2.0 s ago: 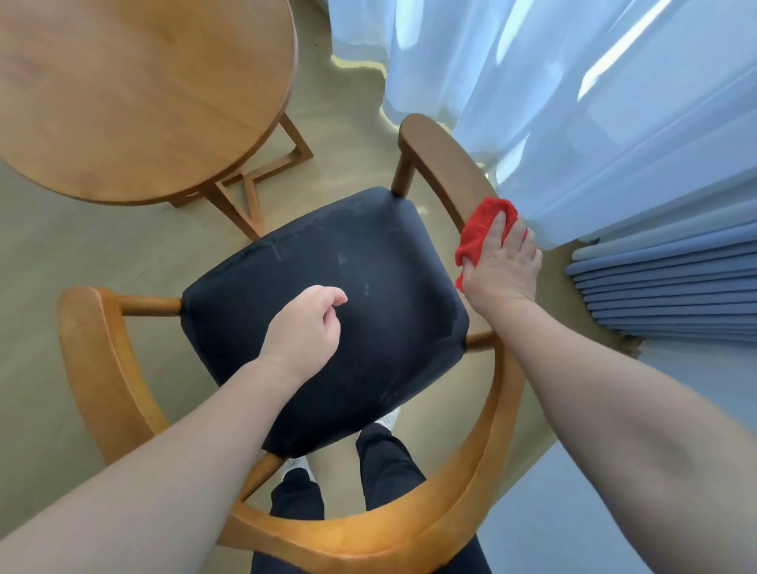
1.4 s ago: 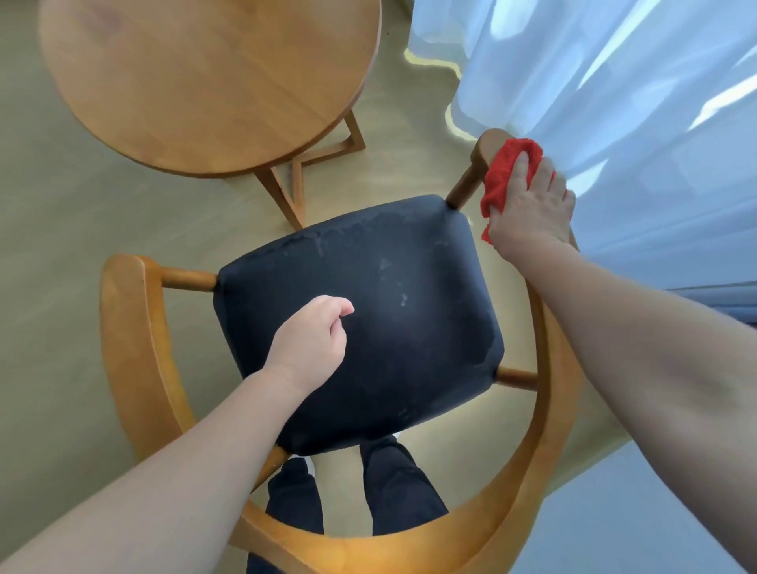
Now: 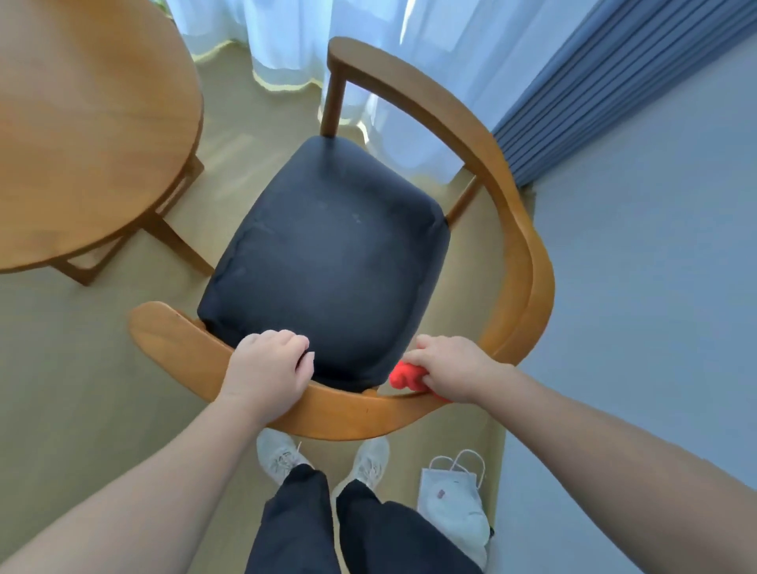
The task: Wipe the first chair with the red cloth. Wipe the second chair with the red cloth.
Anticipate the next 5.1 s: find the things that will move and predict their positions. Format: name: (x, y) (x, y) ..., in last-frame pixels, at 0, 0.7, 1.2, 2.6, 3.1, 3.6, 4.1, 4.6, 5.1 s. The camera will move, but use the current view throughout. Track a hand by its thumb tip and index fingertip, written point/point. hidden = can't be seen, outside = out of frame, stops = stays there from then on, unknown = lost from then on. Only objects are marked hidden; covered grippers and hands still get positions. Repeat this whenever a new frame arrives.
red cloth: (408, 375) (402, 384) (510, 285) (511, 206) (474, 338) (383, 398) (193, 491) hidden hidden
left hand: (308, 351)/(297, 362) (314, 363)/(299, 377) (313, 360)/(301, 378) (317, 365)/(305, 380) (314, 365)/(302, 378) (289, 389)/(300, 366) (37, 496)/outside unknown
right hand: (421, 373)/(412, 376) (415, 387)/(395, 383) (494, 319)/(498, 307) (495, 247)/(489, 218) (435, 367)/(451, 365) (383, 374)/(393, 402) (33, 385)/(74, 424) unknown

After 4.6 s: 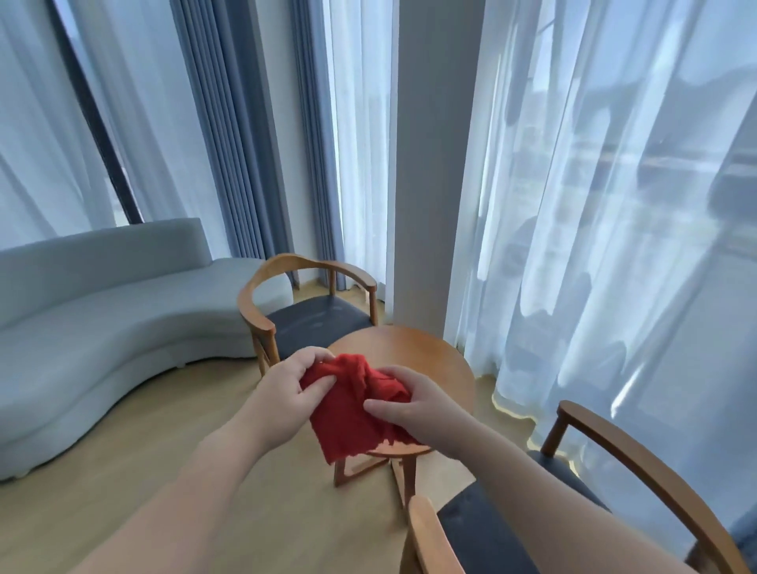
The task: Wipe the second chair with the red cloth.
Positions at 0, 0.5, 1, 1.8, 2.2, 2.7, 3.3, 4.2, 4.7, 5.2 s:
red cloth: (352, 405) (173, 345) (194, 310) (229, 265) (233, 261) (251, 270) (270, 298) (282, 319) (273, 314) (263, 328)
left hand: (331, 375)/(337, 364) (177, 312)/(175, 308) (195, 299)/(192, 277) (229, 251)/(221, 252) (225, 259)/(227, 253) (240, 269)/(243, 267) (246, 292)/(242, 288) stops
right hand: (359, 401)/(359, 381) (181, 348)/(195, 329) (209, 296)/(194, 296) (236, 263)/(231, 256) (239, 258)/(239, 252) (259, 269)/(255, 263) (275, 298)/(271, 294) (273, 326)/(273, 322) (262, 319)/(265, 315) (257, 338)/(249, 333)

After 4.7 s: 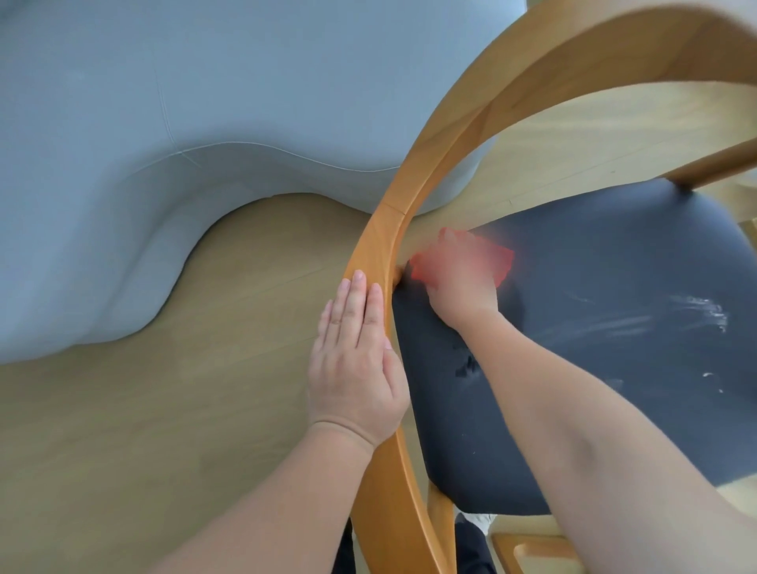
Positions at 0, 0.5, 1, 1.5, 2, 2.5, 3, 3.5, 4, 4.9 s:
red cloth: (464, 258) (427, 323) (462, 257) (482, 269) (437, 404) (459, 350) (520, 288) (453, 399) (450, 408) (542, 334)
left hand: (380, 334)/(370, 284) (382, 329)/(369, 280) (380, 332)/(369, 282) (381, 332)/(369, 281) (381, 331)/(367, 280) (377, 333)/(365, 280) (380, 332)/(365, 278) (380, 333)/(366, 279) (385, 338)/(371, 279) (416, 374)/(418, 368)
right hand: (427, 279)/(438, 247) (407, 370)/(386, 337) (481, 274)/(467, 251) (480, 304)/(468, 272) (435, 468)/(418, 424) (482, 371)/(461, 342) (509, 314)/(519, 287) (442, 434)/(445, 394) (450, 453)/(442, 402) (534, 365)/(540, 326)

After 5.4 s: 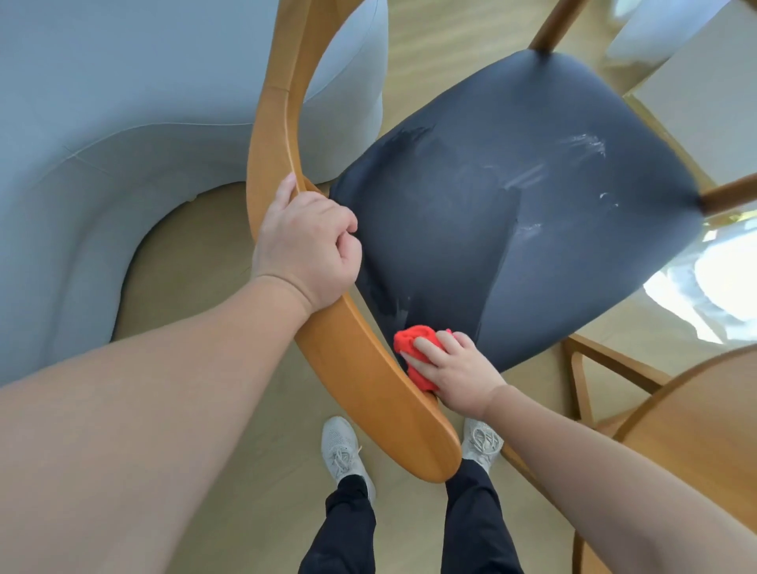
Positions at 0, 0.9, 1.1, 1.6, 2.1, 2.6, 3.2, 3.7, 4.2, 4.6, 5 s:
red cloth: (419, 353) (369, 275) (411, 348) (488, 312) (528, 222) (462, 333) (534, 296) (610, 240) (566, 256) (584, 239) (675, 157)
left hand: (341, 224)/(347, 233) (334, 271)/(335, 238) (354, 280)/(364, 257) (408, 292)/(395, 299) (390, 296)/(391, 295) (399, 287)/(396, 295) (392, 297)/(387, 302) (394, 301)/(390, 303) (454, 273)/(465, 269) (504, 259)/(523, 254) (477, 251)/(497, 247)
right hand: (428, 389)/(405, 354) (383, 304)/(357, 273) (429, 384)/(401, 357) (511, 335)/(484, 306) (536, 247)/(527, 218) (466, 365)/(454, 330) (536, 325)/(536, 291) (598, 268)/(620, 231) (555, 283)/(561, 247) (591, 257)/(582, 231) (670, 177)/(678, 146)

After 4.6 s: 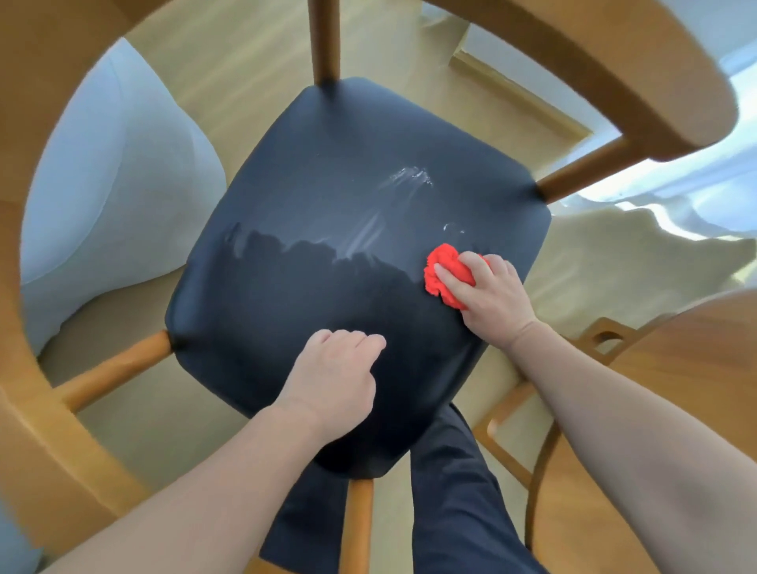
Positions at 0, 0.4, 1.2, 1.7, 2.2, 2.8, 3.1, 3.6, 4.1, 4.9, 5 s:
red cloth: (447, 273) (499, 158) (385, 292) (388, 241) (465, 101) (351, 251) (354, 243) (310, 256) (387, 93) (238, 242) (238, 243)
left hand: (362, 361)/(384, 338) (334, 359)/(358, 335) (304, 367)/(326, 339) (302, 350)/(323, 323) (291, 352)/(311, 327) (285, 344)/(307, 315) (274, 343)/(297, 313) (277, 333)/(300, 307) (262, 333)/(283, 308) (229, 353)/(255, 329) (226, 354)/(251, 328)
right hand: (460, 289)/(441, 268) (503, 181)/(498, 145) (399, 307)/(369, 287) (409, 243)/(378, 233) (462, 117)/(459, 91) (357, 282)/(332, 253) (353, 276)/(335, 237) (327, 263)/(300, 249) (394, 112)/(386, 73) (265, 267)/(225, 239) (260, 255)/(226, 238)

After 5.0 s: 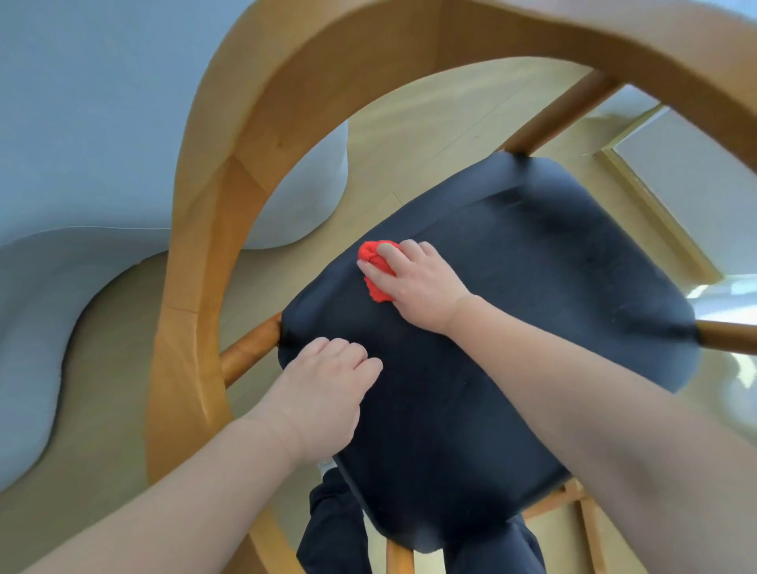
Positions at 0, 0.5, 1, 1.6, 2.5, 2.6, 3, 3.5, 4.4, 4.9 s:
red cloth: (377, 269) (498, 152) (348, 249) (512, 186) (456, 422) (475, 452) hidden hidden outside outside
left hand: (354, 384)/(378, 364) (356, 366)/(380, 348) (345, 376)/(369, 359) (365, 375)/(385, 360) (247, 477)/(294, 441) (232, 517)/(293, 464) unknown
right hand: (393, 287)/(368, 259) (500, 170)/(501, 135) (358, 266)/(334, 245) (517, 216)/(504, 182) (472, 442)/(439, 418) (481, 456)/(446, 425) unknown

